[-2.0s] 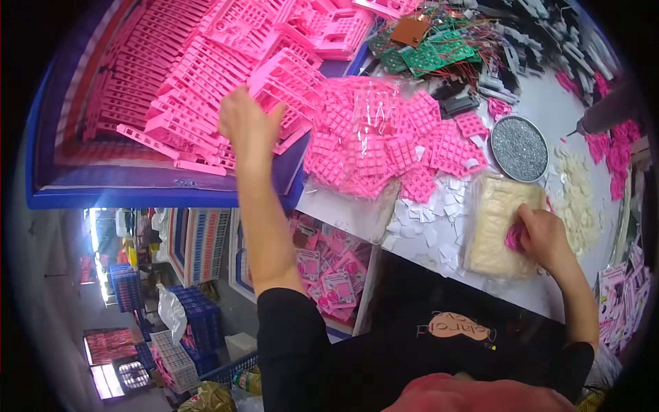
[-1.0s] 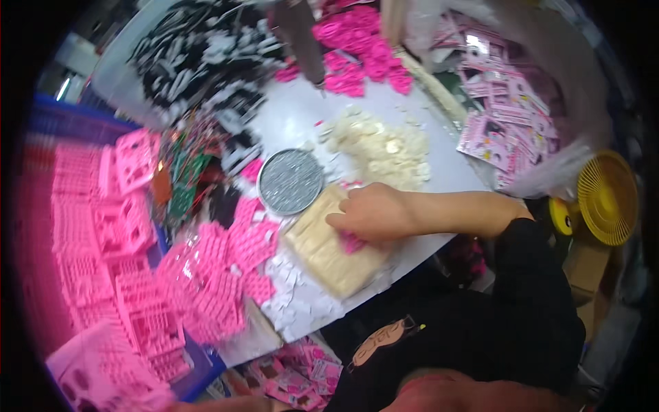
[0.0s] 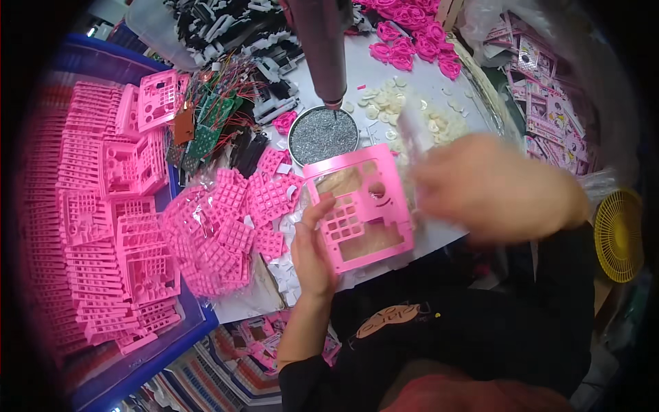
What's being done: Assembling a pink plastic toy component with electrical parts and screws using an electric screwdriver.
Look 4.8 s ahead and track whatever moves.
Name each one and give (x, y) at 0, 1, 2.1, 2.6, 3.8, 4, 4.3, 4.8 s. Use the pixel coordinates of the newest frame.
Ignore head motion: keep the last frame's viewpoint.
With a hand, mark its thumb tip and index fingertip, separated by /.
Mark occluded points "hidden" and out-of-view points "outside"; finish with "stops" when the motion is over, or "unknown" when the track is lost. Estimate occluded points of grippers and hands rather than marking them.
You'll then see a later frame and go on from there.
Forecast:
pink plastic toy casing: (359, 209) (321, 206) (341, 203) (316, 216) (362, 211) (362, 206) stops
printed cartoon face panel: (414, 139) (285, 247) (324, 227) (323, 236) hidden hidden hidden hidden
left hand: (288, 223)/(327, 197) (266, 251)/(227, 231) (336, 238)/(280, 220) (266, 229)/(252, 215) (353, 265)/(367, 245) (359, 269)/(367, 239) (381, 261)/(381, 228) (370, 238)/(366, 220)
right hand: (455, 212)/(452, 207) (355, 202)/(327, 196) (356, 247)/(331, 205) (373, 250)/(353, 226) (410, 200)/(391, 180) (410, 207)/(393, 180) (406, 166)/(401, 152) (380, 152)/(375, 145)

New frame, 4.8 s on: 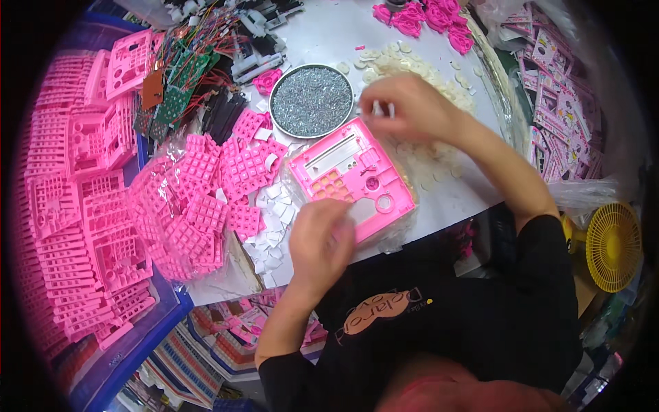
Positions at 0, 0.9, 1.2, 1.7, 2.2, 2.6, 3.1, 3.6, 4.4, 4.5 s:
electric screwdriver: (333, 14) (333, 14) (333, 14) (333, 14) (333, 14) (323, 33) (511, 121) (480, 144) (463, 60) (446, 36)
left hand: (358, 220)/(354, 199) (365, 216)/(361, 198) (365, 216)/(360, 198) (364, 216)/(360, 197) (352, 195)/(348, 180) (315, 105)/(305, 105) (370, 190)/(368, 188) (378, 197)/(370, 183) (264, 165)/(250, 151) (256, 171)/(239, 156)
right hand: (375, 121)/(369, 113) (377, 179)/(376, 171) (377, 179)/(373, 166) (376, 175)/(373, 163) (377, 169)/(373, 159) (322, 9)/outside (417, 163)/(397, 117) (389, 190)/(387, 152) (402, 121)/(372, 87) (385, 99)/(357, 60)

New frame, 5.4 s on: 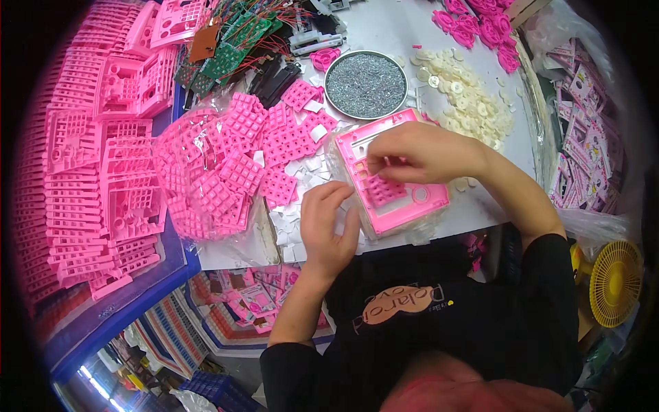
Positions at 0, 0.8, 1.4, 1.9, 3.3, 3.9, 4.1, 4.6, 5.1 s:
pink button keypad: (384, 186) (372, 174) (375, 176) (375, 176) (375, 176) (375, 176) hidden hidden hidden
brown and green wired circuit board: hidden (226, 64) (228, 44) (325, 149) (363, 213) (408, 222) (393, 176) (375, 179) (372, 170)
left hand: (351, 209)/(345, 186) (207, 64)/(187, 77) (207, 45)/(206, 45) (320, 185)/(292, 163) (355, 218)/(357, 198) (399, 257)/(402, 233) (392, 254)/(396, 231) (367, 220)/(361, 204) (379, 219)/(375, 196)
right hand: (388, 175)/(384, 167) (399, 242)/(367, 190) (400, 222)/(374, 190) (336, 144)/(319, 142) (481, 229)/(463, 212) (412, 220)/(390, 195) (389, 173)/(382, 160) (371, 169)/(366, 149) (397, 205)/(381, 174)

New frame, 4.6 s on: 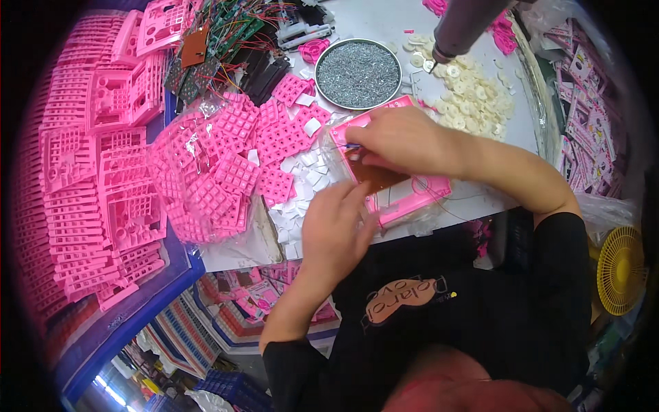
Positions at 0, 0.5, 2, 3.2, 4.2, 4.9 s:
electric screwdriver: (465, 25) hidden (531, 125) (512, 99) (471, 148) (512, 136)
left hand: (369, 213)/(361, 197) (381, 211)/(376, 188) (390, 176)/(387, 175) (379, 179)/(379, 174) (343, 63)/(333, 68) (390, 205)/(375, 205)
right hand: (371, 160)/(364, 140) (399, 196)/(381, 164) (415, 167)/(429, 129) (407, 153)/(411, 121) (385, 194)/(395, 170) (417, 209)/(407, 167)

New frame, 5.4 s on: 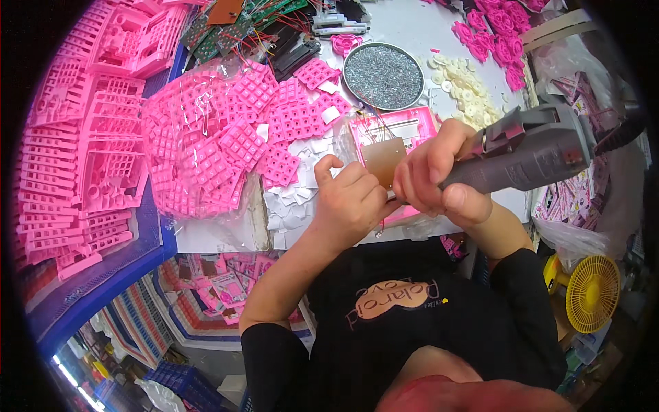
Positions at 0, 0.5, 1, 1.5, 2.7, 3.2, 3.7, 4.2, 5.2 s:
electric screwdriver: (517, 152) (472, 100) (443, 120) (506, 116) hidden (484, 73) stops
left hand: (400, 202)/(378, 196) outside outside outside (388, 198)/(383, 194) (383, 195)/(380, 190) (379, 196)/(376, 189) (385, 197)/(384, 193) (388, 195)/(386, 192)
right hand: (455, 196)/(442, 162) (393, 132)/(397, 117) (362, 154)/(378, 139) (411, 173)/(397, 124) (397, 194)/(393, 191) (398, 196)/(396, 195) (402, 193)/(403, 191) stops

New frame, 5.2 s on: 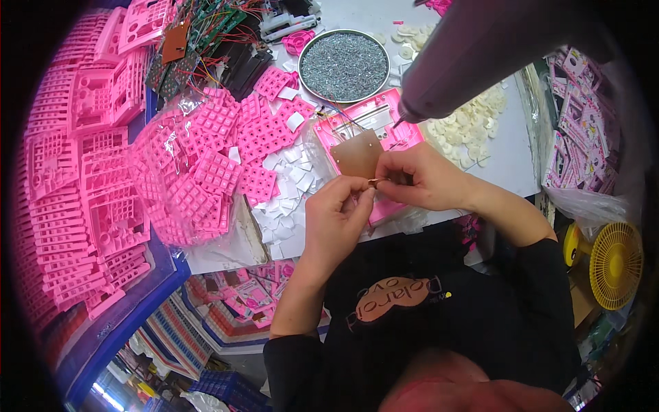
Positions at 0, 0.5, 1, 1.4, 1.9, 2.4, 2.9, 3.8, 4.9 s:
white tape backing paper: hidden hidden hidden (374, 194) (369, 190) (364, 187) (360, 178) hidden hidden
left hand: (369, 193)/(367, 190) (363, 195)/(362, 191) (369, 192)/(367, 188) (364, 191)/(363, 183) (361, 193)/(361, 186) (362, 237)/(355, 239) (328, 174)/(343, 171) (338, 195)/(341, 188) (376, 193)/(378, 185)
right hand: (385, 192)/(386, 186) (382, 188)/(389, 186) (382, 196)/(375, 181) (389, 206)/(381, 198) (390, 210)/(377, 198) (389, 221)/(377, 200) (393, 227)/(372, 202) (407, 232)/(391, 207) (425, 208)/(425, 200)

